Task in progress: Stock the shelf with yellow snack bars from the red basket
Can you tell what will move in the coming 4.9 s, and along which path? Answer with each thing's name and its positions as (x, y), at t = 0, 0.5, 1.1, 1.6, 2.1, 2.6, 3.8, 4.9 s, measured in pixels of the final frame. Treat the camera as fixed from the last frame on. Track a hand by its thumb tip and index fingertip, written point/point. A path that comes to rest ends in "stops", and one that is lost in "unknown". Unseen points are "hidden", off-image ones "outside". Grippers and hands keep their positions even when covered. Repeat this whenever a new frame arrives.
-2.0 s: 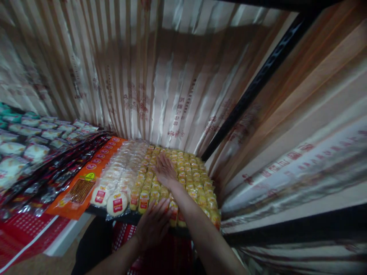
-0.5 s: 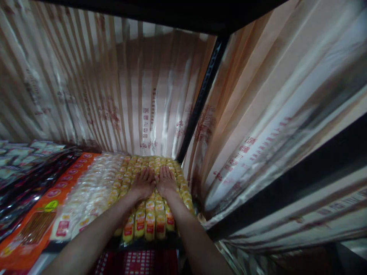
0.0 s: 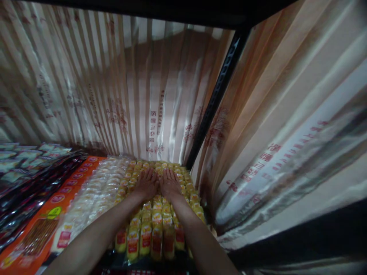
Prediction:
left hand: (157, 182)/(157, 174) (145, 173)/(146, 167) (155, 173)/(155, 166) (167, 187)/(170, 176) (180, 196)/(179, 186) (188, 209)/(187, 195) outside (172, 249)/(175, 226)
right hand: (160, 178)/(164, 170) (155, 174)/(160, 166) (159, 170)/(165, 164) (167, 177)/(174, 170) (195, 239)/(203, 219) (192, 256)/(205, 237) outside/(186, 263) outside/(183, 261)

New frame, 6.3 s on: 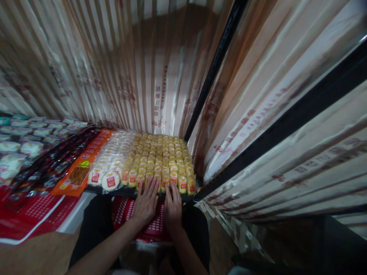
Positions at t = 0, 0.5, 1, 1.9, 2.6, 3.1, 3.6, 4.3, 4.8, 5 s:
left hand: (156, 195)/(160, 182) (152, 191)/(154, 178) (157, 188)/(158, 177) (154, 191)/(154, 178) (141, 192)/(140, 178) (143, 199)/(147, 186) (133, 203)/(136, 188) (103, 195)/(110, 181) (102, 193)/(106, 180) (95, 190)/(99, 176)
right hand: (167, 198)/(166, 185) (169, 188)/(181, 178) (164, 180)/(174, 172) (173, 185)/(187, 176) (170, 187)/(184, 177) (168, 191)/(181, 182) (138, 202)/(145, 187) (115, 195)/(116, 184) (109, 184)/(106, 172) (110, 184)/(107, 173)

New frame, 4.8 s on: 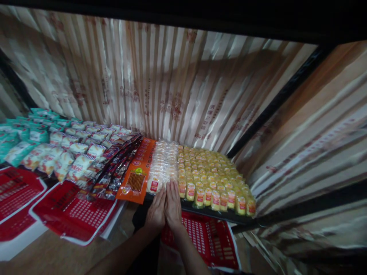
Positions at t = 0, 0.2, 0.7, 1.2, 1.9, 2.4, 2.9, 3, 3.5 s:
left hand: (164, 206)/(166, 192) (160, 201)/(163, 188) (164, 183)/(163, 170) (164, 184)/(164, 172) (158, 169)/(156, 161) (159, 171)/(157, 162) (155, 161)/(154, 156) (155, 156)/(156, 152) (157, 152)/(158, 151)
right hand: (168, 196)/(168, 184) (168, 196)/(168, 185) (169, 197)/(167, 184) (170, 195)/(169, 183) (163, 181)/(165, 170) stops

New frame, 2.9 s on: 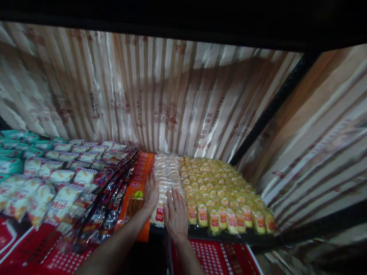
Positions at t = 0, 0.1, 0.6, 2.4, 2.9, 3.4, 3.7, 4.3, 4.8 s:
left hand: (156, 180)/(154, 174) (156, 174)/(155, 169) (157, 169)/(158, 167) (158, 154)/(162, 158) (151, 160)/(156, 161) (157, 173)/(160, 174) (154, 177)/(157, 174) (158, 203)/(159, 193) (145, 237)/(151, 217)
right hand: (166, 205)/(168, 192) (166, 205)/(168, 192) (167, 206)/(168, 192) (167, 206)/(168, 191) (167, 205)/(168, 192) (166, 205)/(168, 192) (168, 206)/(169, 192) (162, 210)/(167, 195) (153, 237)/(161, 217)

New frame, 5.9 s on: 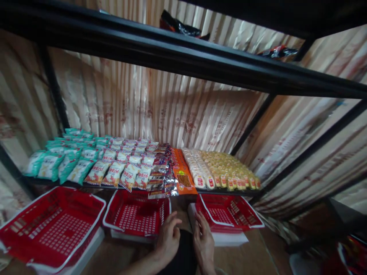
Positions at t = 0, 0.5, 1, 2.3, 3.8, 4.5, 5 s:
left hand: (174, 232)/(182, 224) (129, 235)/(138, 226) (102, 219)/(113, 210) (43, 262)/(62, 247) outside outside outside
right hand: (196, 224)/(194, 216) (163, 221)/(165, 213) (131, 211)/(133, 200) (96, 212)/(102, 202) outside/(14, 159) (71, 189)/(82, 184) unknown

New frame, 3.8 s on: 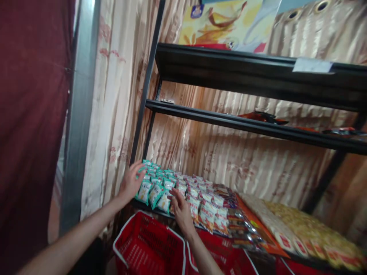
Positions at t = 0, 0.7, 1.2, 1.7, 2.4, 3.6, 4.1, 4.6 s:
smartphone in a pale case: (167, 101) (167, 101) hidden hidden (166, 198) (154, 228) (151, 221) (153, 222)
left hand: (143, 171)/(145, 167) (172, 103)/(160, 90) (178, 104)/(164, 98) unknown
right hand: (173, 197)/(171, 190) (195, 222)/(190, 219) unknown

